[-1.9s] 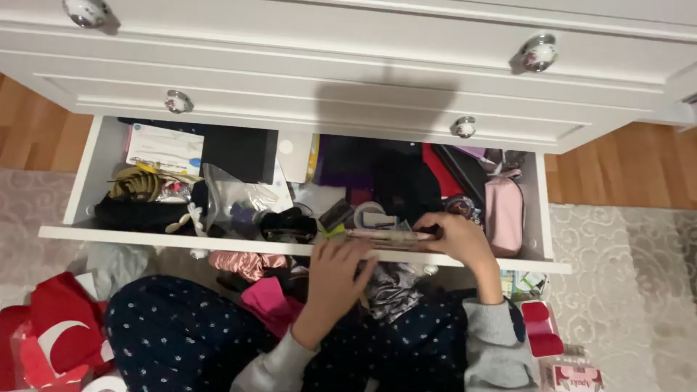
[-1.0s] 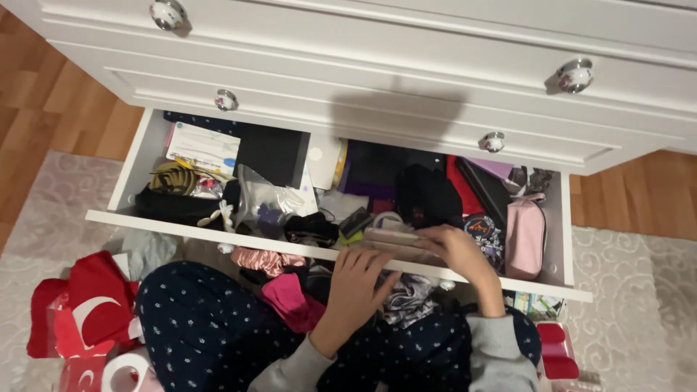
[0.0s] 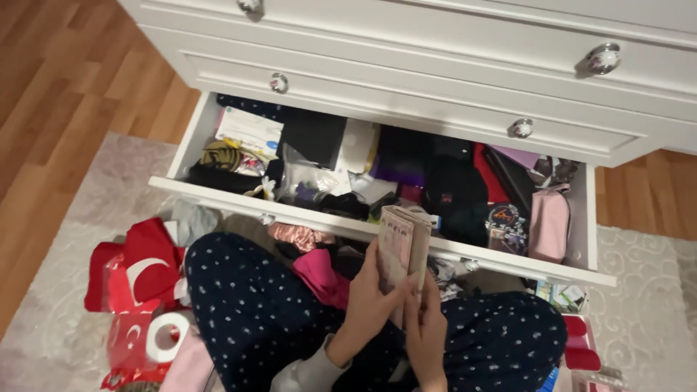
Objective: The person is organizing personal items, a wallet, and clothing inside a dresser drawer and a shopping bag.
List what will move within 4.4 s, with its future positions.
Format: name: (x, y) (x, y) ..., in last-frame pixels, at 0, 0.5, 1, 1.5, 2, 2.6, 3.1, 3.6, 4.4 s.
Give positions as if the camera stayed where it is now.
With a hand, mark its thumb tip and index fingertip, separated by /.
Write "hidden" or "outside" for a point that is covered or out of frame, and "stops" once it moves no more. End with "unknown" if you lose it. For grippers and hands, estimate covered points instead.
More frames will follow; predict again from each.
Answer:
pink printed wallet: (403, 253) (396, 290) (383, 290) (396, 308) (410, 328) (380, 326) (387, 322) (401, 323) (367, 309)
left hand: (413, 277)/(384, 235) (349, 304)/(380, 299) (317, 258)/(334, 240) (342, 301)/(362, 277) (396, 364)/(388, 293) (366, 334)/(384, 306) (371, 311)/(379, 280) (381, 331)/(384, 285) (332, 286)/(374, 282)
right hand: (413, 293)/(424, 270) (398, 317)/(451, 282) (448, 329)/(437, 297) (415, 329)/(473, 298) (394, 355)/(428, 333) (386, 353)/(400, 331) (424, 318)/(406, 299) (438, 326)/(422, 298) (359, 354)/(383, 315)

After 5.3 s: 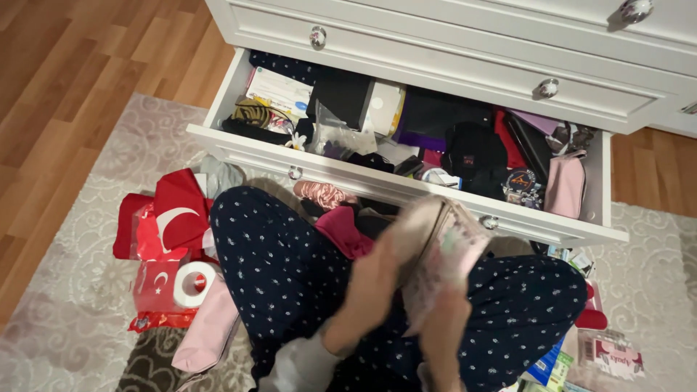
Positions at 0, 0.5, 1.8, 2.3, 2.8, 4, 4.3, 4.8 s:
pink printed wallet: (438, 257) (424, 249) (415, 246) (433, 237) (455, 240) (403, 225) (405, 227) (417, 260)
cinema card with filmstrip border: hidden hidden (425, 239) (425, 239) (455, 236) (441, 239) (437, 240) (435, 259)
left hand: (393, 252)/(397, 225) (375, 235)/(392, 215) (367, 223)/(387, 213) (369, 224)/(390, 211) (394, 250)/(409, 225) (352, 217)/(371, 202) (355, 219)/(370, 204) (387, 242)/(402, 214)
right hand: (451, 279)/(445, 258) (439, 260)/(492, 236) (437, 280)/(478, 236) (435, 258)/(447, 259) (440, 257)/(460, 250) (476, 253)/(484, 253) (463, 257)/(483, 239) (442, 236)/(442, 225)

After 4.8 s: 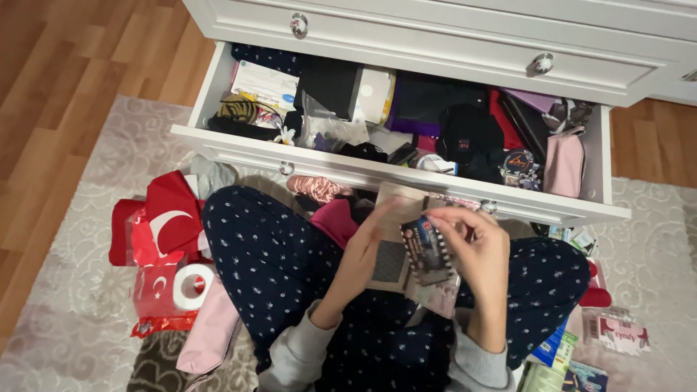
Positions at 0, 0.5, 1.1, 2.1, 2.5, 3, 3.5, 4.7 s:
pink printed wallet: (412, 248) (422, 219) (398, 198) (344, 190) (345, 198) (342, 198) (348, 194) (345, 192)
cinema card with filmstrip border: (427, 250) (414, 225) (389, 216) (290, 204) (301, 204) (306, 209) (299, 209) (309, 210)
left hand: (380, 231)/(395, 201) (394, 227)/(386, 235) (360, 237)/(372, 236) (300, 248)/(299, 216) (304, 250)/(308, 221) (330, 243)/(324, 235) (321, 238)/(307, 217) (331, 240)/(318, 230)
right hand: (437, 222)/(437, 211) (424, 212)/(437, 189) (457, 216)/(469, 198) (403, 215)/(405, 203) (397, 221)/(403, 199) (403, 226)/(410, 205) (391, 232)/(404, 208) (389, 236)/(395, 214)

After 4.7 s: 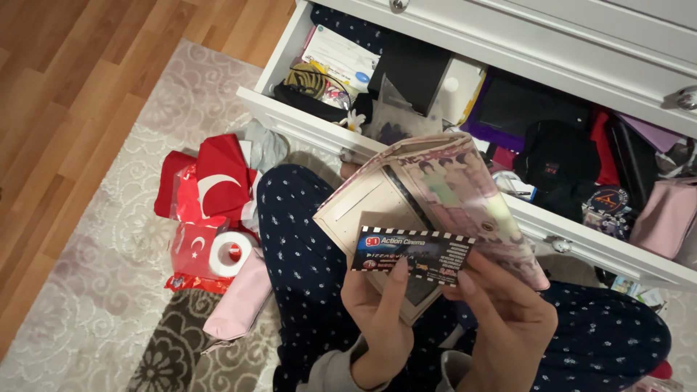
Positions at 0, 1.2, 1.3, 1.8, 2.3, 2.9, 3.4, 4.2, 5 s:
pink printed wallet: (425, 216) (431, 214) (431, 214) (429, 210) (460, 225) (444, 220) (448, 213) (461, 216) (465, 214)
cinema card with filmstrip border: (412, 255) (411, 253) (411, 252) (418, 242) (434, 248) (466, 220) (468, 212) (479, 217) (477, 233)
left hand: (400, 266)/(386, 250) (387, 266)/(386, 247) (387, 264)/(389, 254) (396, 252)/(402, 237) (392, 245)/(409, 217) (401, 233)/(395, 194) (406, 239)/(399, 197) (415, 238)/(418, 196) (416, 243)/(420, 198)
right hand: (465, 276)/(474, 251) (465, 277)/(474, 253) (467, 275)/(473, 251) (454, 264)/(472, 231) (458, 257)/(471, 234) (482, 238)/(499, 225) (479, 229)/(495, 215) (485, 233)/(508, 219) (500, 240)/(511, 228)

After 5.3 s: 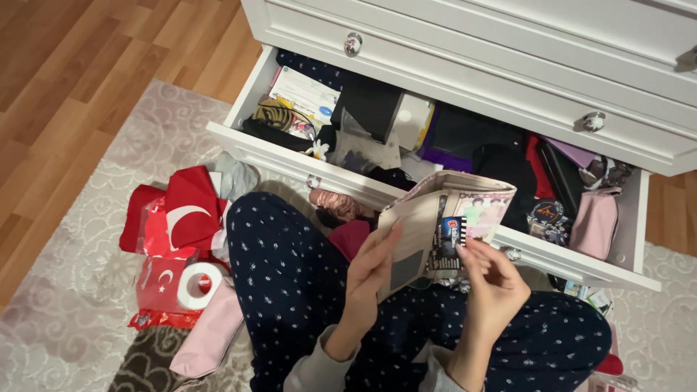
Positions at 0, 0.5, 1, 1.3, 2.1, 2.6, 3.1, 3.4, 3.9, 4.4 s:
pink printed wallet: (440, 226) (438, 222) (435, 223) (438, 222) (440, 222) (444, 227) (427, 219) (433, 225) (443, 227) (408, 226)
cinema card with filmstrip border: (448, 243) (437, 230) (426, 228) (428, 225) (426, 225) (424, 234) hidden hidden hidden hidden
left hand: (389, 263)/(397, 227) (388, 255)/(396, 223) (387, 252)/(395, 218) (389, 252)/(395, 219) (389, 256)/(399, 224) (393, 259)/(405, 230) (380, 253)/(389, 220) (381, 257)/(393, 224) (386, 260)/(397, 226) (379, 241)/(356, 210)
right hand: (462, 249)/(473, 237) (446, 247)/(454, 238) (426, 247)/(432, 241) (427, 250)/(437, 243) (425, 254)/(427, 245) (421, 259)/(423, 250) (406, 263)/(418, 249) (408, 276)/(414, 253) (422, 269)/(428, 246) (469, 262)/(503, 252)

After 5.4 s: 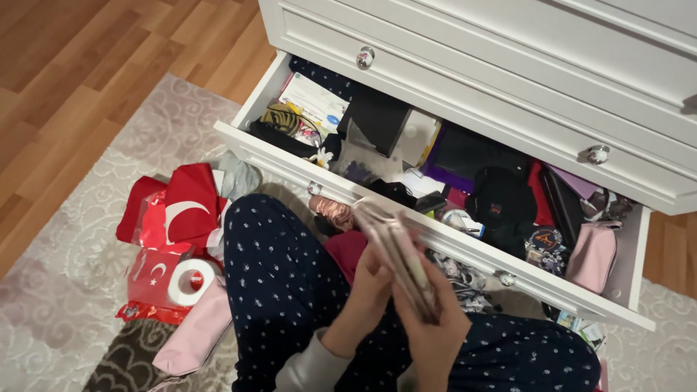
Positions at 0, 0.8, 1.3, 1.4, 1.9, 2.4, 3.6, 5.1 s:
pink printed wallet: (397, 259) (377, 270) (385, 261) (389, 263) (462, 267) (484, 262) (481, 287) (481, 287)
black fabric cap: (503, 208) (503, 208) (503, 208) (503, 208) (503, 208) (503, 208) (544, 201) (505, 262)
left hand: (392, 261)/(399, 222) (374, 284)/(392, 256) (379, 261)/(397, 245) (383, 258)/(398, 246) (391, 226)/(396, 210) (521, 206)/(505, 165) (614, 242)/(618, 185) (553, 197)/(566, 159)
right hand: (398, 286)/(422, 259) (390, 298)/(416, 286) (397, 285)/(421, 267) (399, 281)/(424, 264) (468, 279)/(481, 260) (481, 264)/(488, 257) (544, 275)/(569, 259) (626, 238)/(607, 225)

